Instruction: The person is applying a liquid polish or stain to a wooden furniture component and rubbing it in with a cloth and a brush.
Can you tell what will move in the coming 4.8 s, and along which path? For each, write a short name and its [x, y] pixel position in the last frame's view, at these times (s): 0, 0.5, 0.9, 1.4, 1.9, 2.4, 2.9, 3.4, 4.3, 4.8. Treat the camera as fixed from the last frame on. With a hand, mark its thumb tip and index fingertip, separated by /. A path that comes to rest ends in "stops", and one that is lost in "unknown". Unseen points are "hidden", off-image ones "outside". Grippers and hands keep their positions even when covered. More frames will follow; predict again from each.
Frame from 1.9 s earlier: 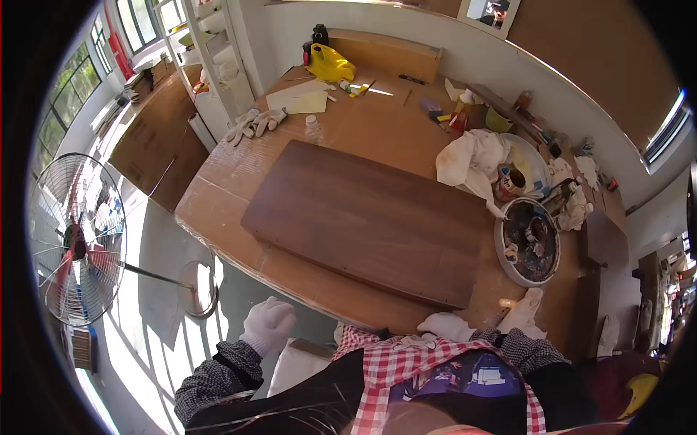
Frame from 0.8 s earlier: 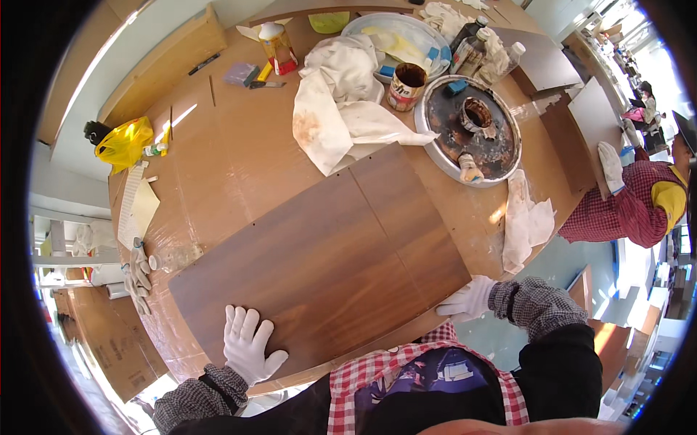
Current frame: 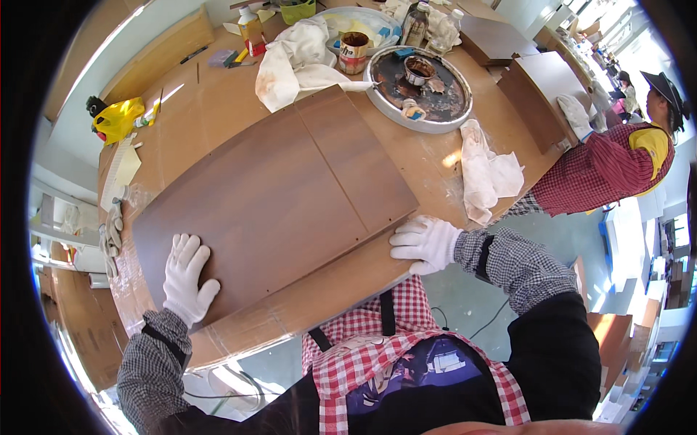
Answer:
left hand: [213, 284]/[202, 252] [204, 267]/[193, 241] [204, 255]/[192, 234] [210, 265]/[198, 244] [194, 267]/[185, 254] [181, 270]/[172, 261] [184, 271]/[174, 261] [188, 269]/[178, 261] [194, 271]/[171, 255] [256, 193]/[234, 164]
right hand: [416, 269]/[395, 253] [404, 265]/[390, 237] [404, 254]/[400, 224] [406, 253]/[402, 225] [409, 256]/[404, 226] [407, 258]/[403, 230] [408, 254]/[407, 226] [407, 249]/[410, 224] [413, 127]/[417, 92] [417, 127]/[417, 104]

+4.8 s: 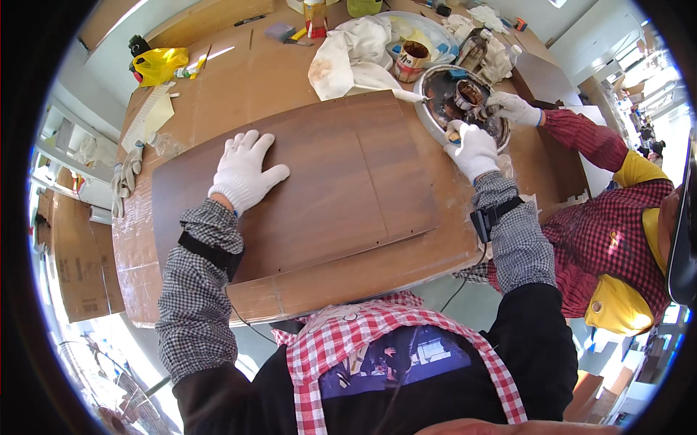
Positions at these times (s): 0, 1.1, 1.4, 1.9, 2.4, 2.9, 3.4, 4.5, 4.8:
dark brown wooden panel stack: [300, 185] [314, 185] [313, 190] [306, 205] [285, 209] stops
stubby cloth-wrapped brush: [454, 134] [440, 168] [442, 175] [441, 190] [431, 114] [409, 100] [419, 117] [419, 133] [426, 137]
left hand: [280, 172]/[265, 139] [297, 109]/[277, 109] [298, 114]/[275, 115] [302, 130]/[276, 128] [262, 185]/[249, 156] [259, 183]/[246, 160] stops
right hand: [448, 148]/[454, 126] [452, 170]/[442, 163] [454, 175]/[441, 168] [460, 189]/[447, 182] [434, 111]/[437, 99] [412, 98]/[411, 88] [423, 117]/[419, 109] [425, 132]/[421, 123] [430, 139]/[426, 125]

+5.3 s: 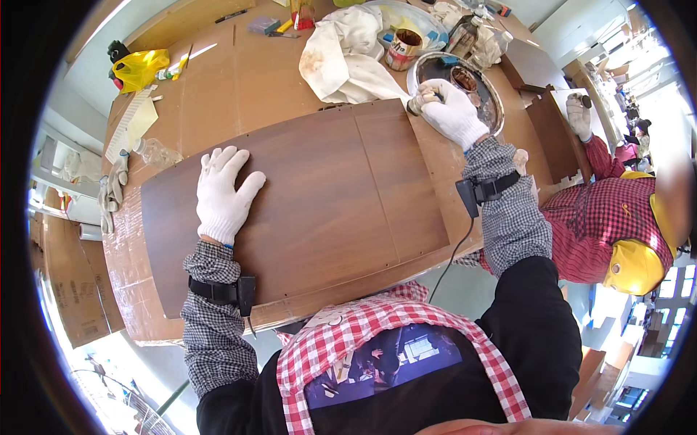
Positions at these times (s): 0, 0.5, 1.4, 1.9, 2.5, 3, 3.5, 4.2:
stubby cloth-wrapped brush: [423, 101] [421, 116] [419, 94] [437, 148] [437, 146] [467, 209] [470, 255] [385, 239]
left hand: [257, 176]/[241, 156] [256, 177]/[241, 158] [254, 177]/[242, 156] [254, 175]/[240, 156] [251, 171]/[239, 152] [249, 169]/[238, 149] [244, 168]/[233, 149] [398, 275]/[386, 184]
right hand: [419, 102]/[421, 91] [420, 119]/[418, 106] [419, 91]/[419, 83] [442, 155]/[435, 139] [439, 149]/[432, 134] [469, 217]/[463, 197] [471, 260]/[466, 241] [401, 222]/[375, 201]

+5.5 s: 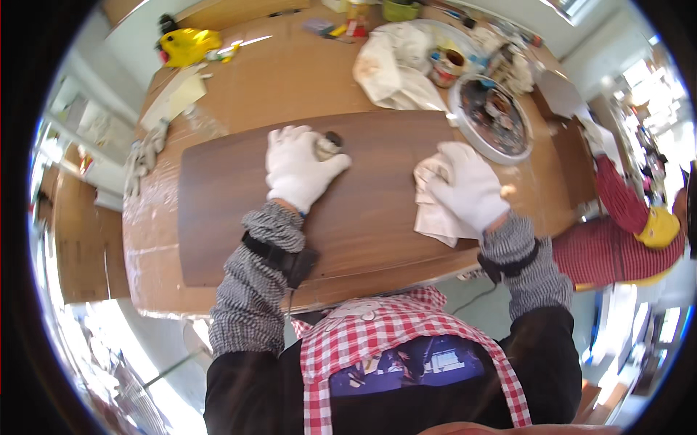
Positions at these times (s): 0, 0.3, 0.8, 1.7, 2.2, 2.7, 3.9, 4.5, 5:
small stained white rag: [439, 201] [435, 189] [445, 177] [439, 231] [448, 248] [448, 251] [432, 152] [446, 193] [440, 99]
clear plastic bottle with white cap: [204, 124] [204, 124] [208, 119] [315, 209] [391, 228] [399, 226] [406, 215] [413, 214] [419, 217]
left hand: [344, 162]/[319, 146] [305, 146]/[254, 107] [217, 116]/[191, 112] [329, 232]/[327, 161] [379, 254]/[380, 211] [377, 241]/[380, 207] [413, 243]/[410, 186] stops
right hand: [432, 178]/[445, 143] [429, 226]/[428, 180] [447, 188]/[444, 168] [449, 211]/[426, 198] [454, 229]/[430, 214] [455, 230]/[428, 216] [434, 154]/[436, 139] [450, 214]/[453, 184] [438, 95]/[444, 95]

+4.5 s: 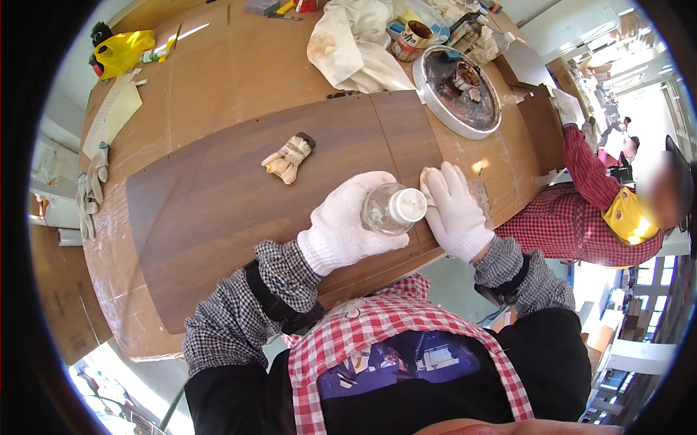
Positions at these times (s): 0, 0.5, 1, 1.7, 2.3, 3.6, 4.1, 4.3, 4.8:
small stained white rag: [428, 185] [407, 76] [452, 167] [415, 157] [435, 233] [435, 210] [381, 78] [383, 87] [424, 201]
clear plastic bottle with white cap: [392, 209] [399, 212] [390, 199] [382, 189] [376, 194] [371, 197] [373, 207] [371, 202] [362, 196]
left hand: [400, 241]/[388, 180] [402, 242]/[392, 181] [402, 236]/[384, 172] [401, 227]/[376, 166] [398, 230]/[373, 169] [392, 234]/[372, 171] [394, 241]/[373, 177] [392, 237]/[370, 176] [384, 235]/[365, 176]
right hand: [429, 202]/[431, 170] [402, 70]/[407, 69] [453, 166]/[458, 157] [418, 166]/[415, 140] [441, 241]/[425, 219] [437, 220]/[436, 199] [384, 86]/[386, 73] [389, 91]/[390, 75] [419, 218]/[424, 194]

